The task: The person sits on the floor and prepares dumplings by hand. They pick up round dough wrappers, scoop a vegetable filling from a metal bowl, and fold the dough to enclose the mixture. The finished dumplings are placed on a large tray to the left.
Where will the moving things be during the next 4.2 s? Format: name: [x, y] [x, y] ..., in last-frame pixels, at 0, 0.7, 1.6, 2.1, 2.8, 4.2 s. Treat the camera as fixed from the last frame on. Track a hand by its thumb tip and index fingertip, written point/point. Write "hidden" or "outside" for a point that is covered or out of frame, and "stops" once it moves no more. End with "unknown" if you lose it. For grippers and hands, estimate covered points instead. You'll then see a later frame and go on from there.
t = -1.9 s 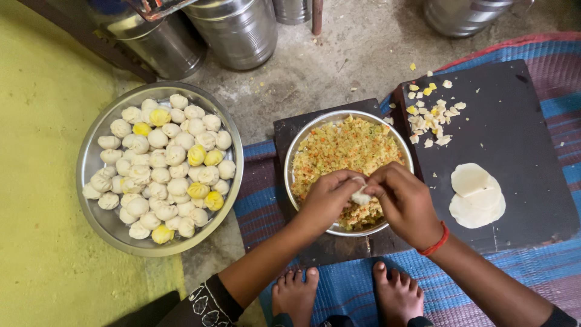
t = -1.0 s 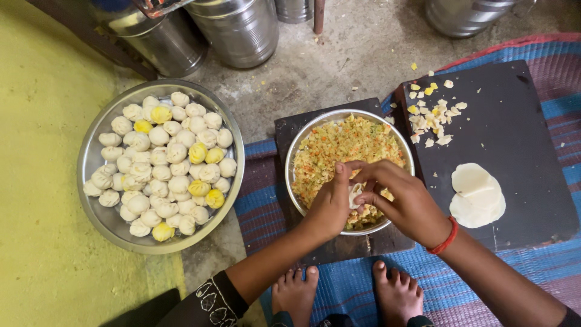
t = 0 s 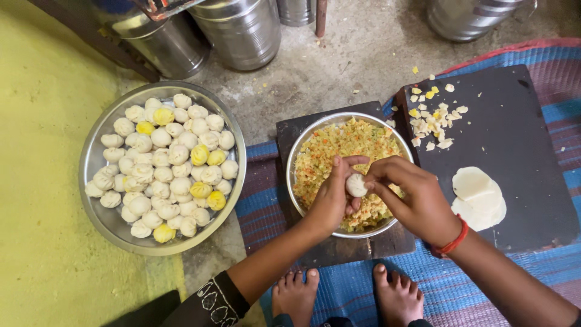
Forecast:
white dumpling: [357, 185] [354, 153] [361, 156] [359, 153] [358, 155] [127, 131]
round dough wrapper / dumpling: [472, 183] [472, 183] [472, 183] [472, 183] [472, 183] [480, 160]
left hand: [335, 157]/[369, 163] [363, 146]/[359, 133] [353, 145]/[363, 159] [366, 158]/[365, 141] [346, 140]/[364, 150] [315, 141]/[316, 134]
right hand: [370, 186]/[371, 178] [366, 159]/[365, 150] [374, 150]/[376, 146] [373, 151]/[375, 149] [434, 129]/[425, 121] [479, 172]/[488, 171]

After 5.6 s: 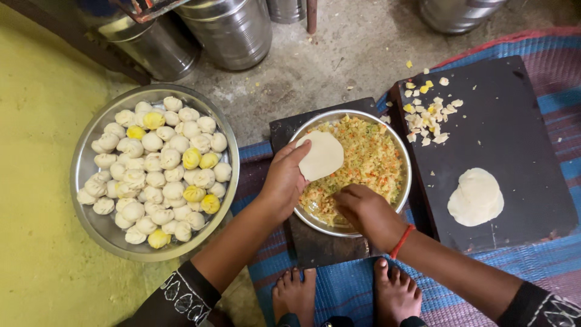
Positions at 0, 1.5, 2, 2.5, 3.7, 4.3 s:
round dough wrapper / dumpling: [320, 155] [339, 178] [341, 180] [347, 181] [351, 194] [352, 199]
left hand: [307, 142]/[317, 139] [333, 163]/[346, 161] [339, 178]/[353, 166] [344, 174]/[353, 166] [353, 184]/[364, 186] [357, 193]/[363, 185]
right hand: [339, 210]/[333, 196] [358, 183]/[347, 159] [354, 181]/[354, 174] [376, 187]/[369, 177] [371, 193]/[370, 188] [371, 197]/[370, 192]

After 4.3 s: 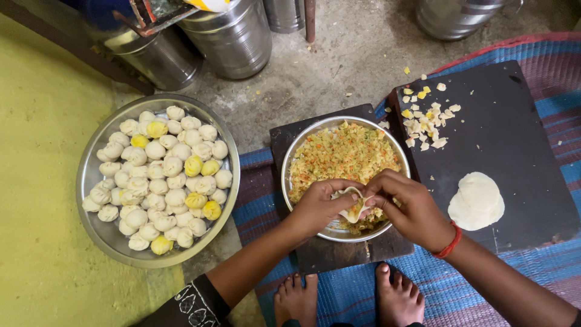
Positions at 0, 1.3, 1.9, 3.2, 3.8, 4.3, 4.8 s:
round dough wrapper / dumpling: [351, 204] [360, 192] [359, 201] [362, 206] [362, 201] [358, 204] [364, 192]
left hand: [356, 198]/[363, 190] [359, 192]/[364, 174] [359, 202]/[368, 187] [358, 204]/[365, 190] [359, 195]/[363, 189] [357, 196]/[360, 193] [353, 170]/[359, 200]
right hand: [370, 202]/[369, 197] [379, 195]/[378, 189] [371, 204]/[370, 194] [369, 206]/[371, 198] [366, 202]/[368, 192] [361, 212]/[366, 202] [369, 196]/[373, 186]

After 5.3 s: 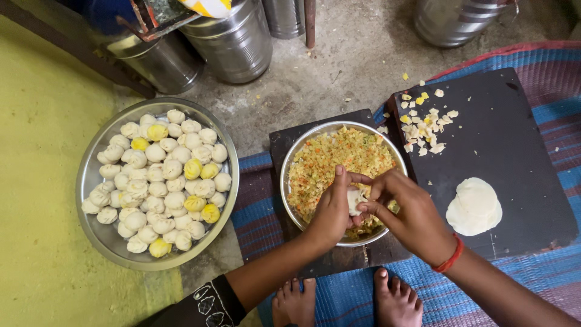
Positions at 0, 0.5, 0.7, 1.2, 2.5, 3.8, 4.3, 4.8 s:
round dough wrapper / dumpling: [356, 200] [356, 203] [357, 207] [354, 209] [368, 193] [349, 185] [293, 153] [220, 170]
left hand: [339, 171]/[369, 188] [337, 170]/[369, 185] [339, 170]/[368, 188] [339, 166]/[372, 186] [362, 182]/[371, 192] [339, 166]/[364, 186] [299, 154]/[303, 148] [131, 150]/[101, 147]
right hand: [361, 207]/[369, 195] [368, 208]/[362, 198] [366, 215]/[360, 203] [368, 218]/[360, 208] [384, 191]/[381, 187] [418, 148]/[410, 141] [446, 153]/[445, 142] [483, 179]/[486, 172]

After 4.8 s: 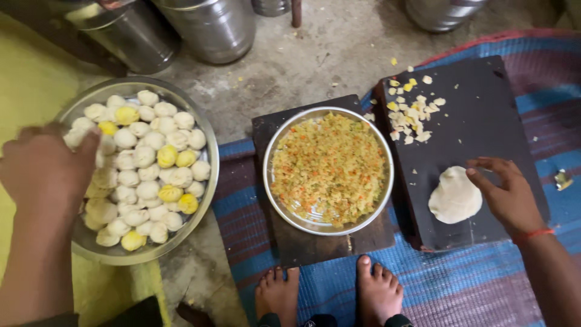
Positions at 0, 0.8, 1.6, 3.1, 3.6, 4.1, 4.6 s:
round dough wrapper / dumpling: [198, 163] [73, 193] stops
round dough wrapper: [457, 192] [466, 190] [467, 173] [283, 182] [305, 199] stops
left hand: [98, 140]/[64, 137] [289, 276]/[288, 264] [287, 210]/[292, 200] [271, 163]/[287, 160] [300, 171]/[317, 171] [310, 180]/[323, 176] [308, 170]/[326, 170]
right hand: [471, 173]/[473, 165] [466, 182]/[477, 173] [461, 164]/[456, 159] [318, 206]/[309, 192] [332, 197]/[318, 170] [329, 201]/[319, 189] [357, 167]/[352, 157]

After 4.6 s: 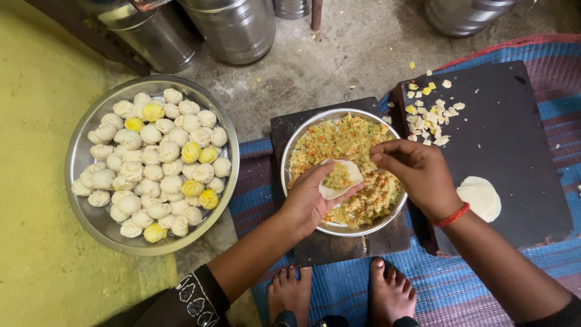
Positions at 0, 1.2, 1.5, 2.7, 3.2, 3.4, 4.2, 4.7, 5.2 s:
round dough wrapper: [339, 178] [338, 159] [338, 158] [350, 175] [353, 179] [356, 179] [358, 180] [356, 170] [358, 177]
left hand: [330, 162]/[346, 163] [333, 152]/[340, 146] [339, 155]/[341, 146] [358, 168]/[365, 168] [358, 173]/[366, 167] [353, 171]/[361, 157] [354, 177]/[363, 167] [355, 171]/[364, 168] [355, 178]/[365, 170]
right hand: [378, 160]/[373, 151] [376, 159]/[373, 130] [362, 164]/[356, 159] [366, 172]/[368, 163] [367, 178]/[370, 170] [372, 177]/[373, 171] [370, 184]/[371, 171] [375, 175]/[371, 168] [370, 183]/[369, 161]

